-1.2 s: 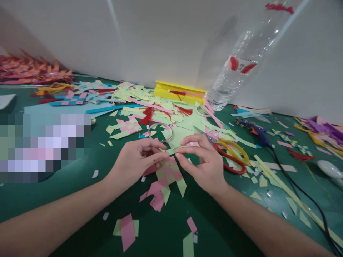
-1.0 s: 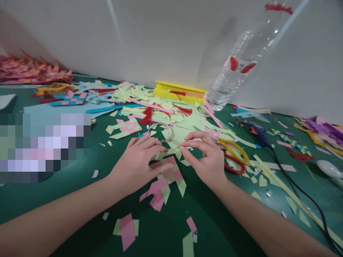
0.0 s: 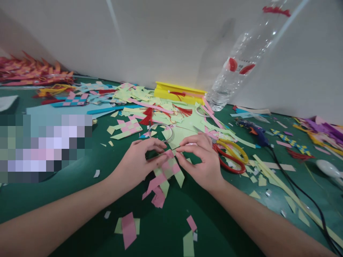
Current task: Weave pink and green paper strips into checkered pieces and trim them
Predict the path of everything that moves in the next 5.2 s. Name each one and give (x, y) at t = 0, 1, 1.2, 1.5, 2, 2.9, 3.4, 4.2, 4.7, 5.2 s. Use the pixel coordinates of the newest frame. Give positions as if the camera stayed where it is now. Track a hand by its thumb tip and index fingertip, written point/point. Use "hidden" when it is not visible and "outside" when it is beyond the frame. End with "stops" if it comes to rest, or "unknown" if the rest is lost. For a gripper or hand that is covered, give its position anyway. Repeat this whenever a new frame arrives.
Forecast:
left hand: (170, 155)/(165, 150) (169, 151)/(169, 150) (170, 152)/(170, 150) (170, 156)/(171, 153) (170, 157)/(171, 154) (171, 155)/(169, 157) (171, 153)/(169, 157) (171, 155)/(170, 158) (172, 155)/(170, 159) (172, 157)/(171, 160)
right hand: (178, 151)/(177, 154) (176, 157)/(171, 159) (176, 157)/(169, 157) (177, 156)/(170, 156) (176, 156)/(170, 155) (175, 158)/(167, 156) (174, 157)/(170, 152) (172, 158)/(171, 157) (172, 156)/(171, 157) (174, 158)/(173, 159)

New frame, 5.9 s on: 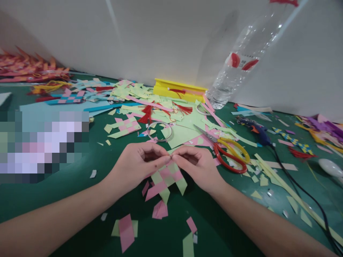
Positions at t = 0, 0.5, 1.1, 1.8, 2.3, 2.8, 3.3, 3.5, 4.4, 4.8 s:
pink and green woven paper piece: (166, 175) (167, 171) (166, 172) (153, 137) (120, 117) (113, 122) stops
light green paper sheet: (185, 129) (185, 129) (185, 129) (185, 129) (185, 129) (185, 129) (185, 129) (185, 129) (205, 113) (207, 114)
thin tape roll: (160, 131) (160, 131) (160, 131) (160, 131) (160, 131) (160, 131) (157, 128) (148, 123) stops
left hand: (171, 158)/(169, 161) (171, 155)/(170, 153) (172, 158)/(171, 160) (152, 131)/(151, 132) (114, 112)/(108, 100) (158, 146)/(163, 144) (155, 146)/(160, 140) (152, 143)/(157, 134) (152, 135)/(154, 120) (156, 138)/(154, 112)
right hand: (172, 158)/(170, 160) (173, 156)/(172, 155) (172, 157)/(173, 157) (192, 141)/(183, 141) (199, 133)/(193, 134) (179, 149)/(178, 146) (169, 162)/(169, 143) (168, 161)/(169, 144) (199, 140)/(223, 112) (199, 149)/(233, 118)

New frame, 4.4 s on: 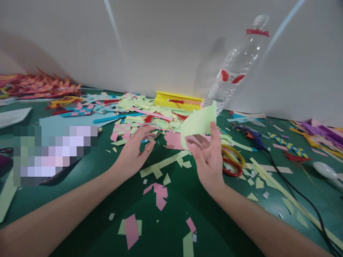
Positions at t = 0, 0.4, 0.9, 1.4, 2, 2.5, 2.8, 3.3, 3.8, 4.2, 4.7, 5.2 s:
light green paper sheet: (198, 123) (199, 124) (189, 141) (186, 160) (177, 166) (160, 139) (159, 138) (162, 146) (161, 133) (154, 127) (163, 138) (193, 128)
left hand: (154, 142)/(156, 129) (158, 145)/(156, 123) (161, 153)/(165, 134) (173, 171)/(178, 176) (174, 168)/(159, 183) (151, 139)/(150, 154) (173, 167)/(171, 147) (172, 165)/(175, 148) (168, 162)/(169, 139) (166, 151)/(162, 132) (167, 152)/(166, 140) (171, 164)/(170, 147)
right hand: (194, 146)/(213, 121) (194, 153)/(218, 127) (195, 141)/(211, 125) (187, 141)/(187, 134) (179, 149)/(182, 140) (183, 145)/(186, 142) (181, 147)/(182, 148) (178, 152)/(179, 151) (177, 156)/(175, 149) (173, 165)/(177, 137) (165, 177)/(164, 153) (182, 148)/(175, 148)

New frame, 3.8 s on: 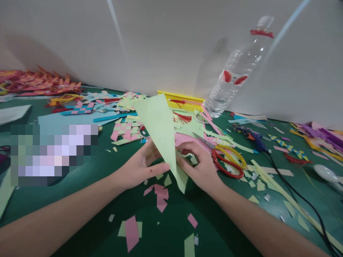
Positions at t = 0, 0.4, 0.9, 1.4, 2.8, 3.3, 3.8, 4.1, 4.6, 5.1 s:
light green paper sheet: (163, 133) (156, 127) (165, 139) (195, 129) (180, 119) (224, 104) (232, 106) (233, 107) (233, 109) (243, 110)
left hand: (170, 163)/(171, 140) (168, 152)/(164, 132) (168, 153)/(168, 141) (173, 165)/(172, 148) (172, 163)/(168, 166) (173, 162)/(168, 162) (173, 162)/(169, 163) (173, 162)/(170, 164) stops
right hand: (178, 157)/(177, 150) (175, 166)/(179, 138) (167, 178)/(166, 154) (184, 149)/(177, 148) (176, 164)/(176, 156) (176, 160)/(176, 155) stops

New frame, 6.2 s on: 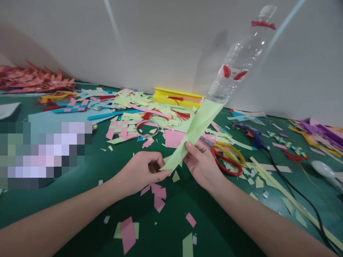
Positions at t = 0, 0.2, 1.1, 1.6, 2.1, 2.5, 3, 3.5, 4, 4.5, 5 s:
light green paper sheet: (193, 134) (196, 131) (196, 133) (198, 132) (187, 142) (187, 145) (186, 145) (186, 148) (184, 154) (182, 163) (182, 166)
left hand: (173, 171)/(156, 173) (173, 173)/(156, 173) (174, 183)/(160, 183) (178, 171)/(175, 175) (172, 171)/(149, 174) (170, 172)/(148, 172) (169, 173)/(147, 171) (173, 177)/(162, 185) (171, 185)/(150, 180) (170, 197)/(149, 188) (168, 206)/(150, 196)
right hand: (186, 144)/(186, 143) (186, 144)/(187, 143) (182, 149)/(182, 147) (181, 149)/(182, 145) (185, 144)/(183, 143) (190, 138)/(191, 141) (190, 139)/(191, 141) (191, 137)/(191, 138) (192, 137)/(195, 140) (194, 136)/(194, 139) (194, 135)/(193, 137)

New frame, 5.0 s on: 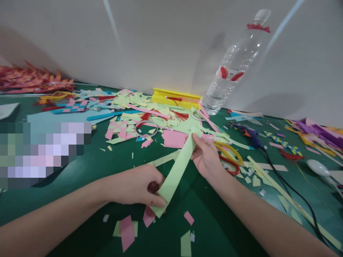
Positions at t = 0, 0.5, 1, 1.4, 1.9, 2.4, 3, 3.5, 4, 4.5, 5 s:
light green paper sheet: (180, 165) (180, 166) (181, 153) (190, 129) (188, 132) (181, 141) (183, 139) (184, 138) (184, 143) (182, 146) (182, 158)
left hand: (166, 204)/(148, 195) (165, 205)/(153, 203) (170, 190)/(162, 193) (171, 167)/(167, 172) (172, 169)/(164, 174) (174, 177)/(169, 182) (176, 178)/(168, 183) (175, 180)/(161, 183) (175, 189)/(167, 188) (176, 191)/(164, 191) (178, 220)/(170, 219)
right hand: (192, 134)/(191, 136) (197, 131)/(193, 134) (204, 128)/(189, 132) (170, 163)/(165, 159) (168, 158)/(170, 163) (176, 148)/(176, 153) (176, 147)/(179, 153) (177, 148)/(181, 155) (183, 143)/(185, 150) (181, 144)/(183, 151) (186, 140)/(189, 149)

